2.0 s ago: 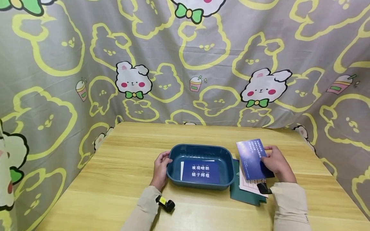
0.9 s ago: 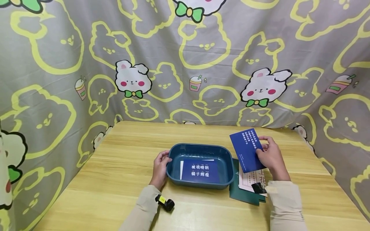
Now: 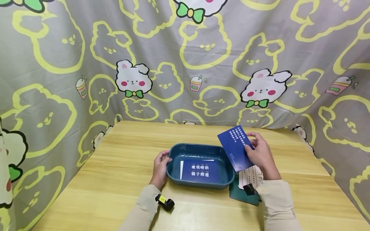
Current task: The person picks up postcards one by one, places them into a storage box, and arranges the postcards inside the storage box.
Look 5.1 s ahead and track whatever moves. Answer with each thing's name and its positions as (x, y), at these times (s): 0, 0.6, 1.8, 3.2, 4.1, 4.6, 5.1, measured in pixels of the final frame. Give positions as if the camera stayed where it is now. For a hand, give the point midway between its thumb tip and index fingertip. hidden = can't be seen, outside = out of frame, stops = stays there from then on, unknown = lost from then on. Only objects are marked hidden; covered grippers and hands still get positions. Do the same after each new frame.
blue postcard with small white text: (238, 148) (232, 145) (211, 154) (203, 164) stops
right hand: (248, 139) (241, 136) (218, 146) (205, 159) (204, 161) (209, 150) (230, 140)

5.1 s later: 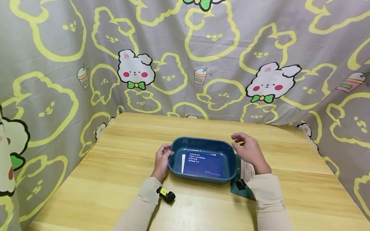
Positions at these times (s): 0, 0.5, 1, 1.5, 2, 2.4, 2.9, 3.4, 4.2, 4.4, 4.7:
pink postcard with red characters: (249, 172) (249, 172) (249, 172) (255, 172) (257, 171) (256, 172) (256, 171) (255, 168) (257, 164) stops
right hand: (234, 140) (252, 148) (264, 161) (264, 174) (267, 172) (267, 173) (264, 173) (263, 171) (266, 159) (267, 157) (267, 155)

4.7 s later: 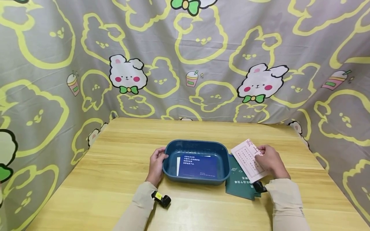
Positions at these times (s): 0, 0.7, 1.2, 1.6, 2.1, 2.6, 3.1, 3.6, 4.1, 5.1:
pink postcard with red characters: (250, 161) (250, 157) (248, 154) (247, 153) (240, 147) (238, 142) (238, 138) (233, 137) (227, 138) (213, 147)
right hand: (260, 154) (259, 149) (258, 147) (258, 145) (251, 140) (250, 135) (250, 134) (244, 132) (237, 133) (221, 141)

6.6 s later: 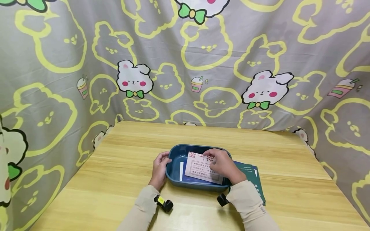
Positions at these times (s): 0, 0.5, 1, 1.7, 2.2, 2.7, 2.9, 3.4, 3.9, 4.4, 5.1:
dark green postcard with white text: (250, 178) (250, 178) (250, 178) (250, 178) (250, 178) (250, 178) (250, 178) (250, 178) (250, 178) (246, 179) (253, 170)
right hand: (208, 162) (207, 166) (205, 168) (205, 171) (205, 170) (216, 156) (225, 152) (240, 158) (251, 170) (255, 174) (261, 164)

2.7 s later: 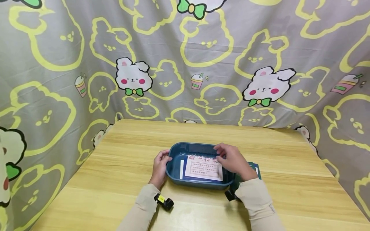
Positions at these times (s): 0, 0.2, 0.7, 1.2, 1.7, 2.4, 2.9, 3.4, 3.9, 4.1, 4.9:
dark green postcard with white text: (250, 173) (250, 173) (250, 173) (250, 173) (247, 181) (254, 172) (257, 167) (254, 163) (253, 160) (252, 159) (246, 157)
right hand: (216, 155) (225, 150) (241, 156) (252, 169) (256, 173) (262, 162) (266, 155) (263, 151) (261, 148) (259, 146) (254, 144)

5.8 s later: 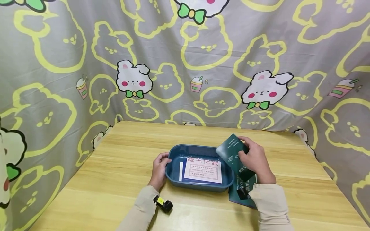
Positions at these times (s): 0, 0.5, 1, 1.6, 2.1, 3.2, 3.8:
dark green postcard with white text: (236, 157) (232, 153) (225, 150) (216, 151) (211, 156) (207, 166) (206, 168)
right hand: (242, 144) (242, 142) (235, 141) (229, 143) (221, 148) (209, 159) (209, 167)

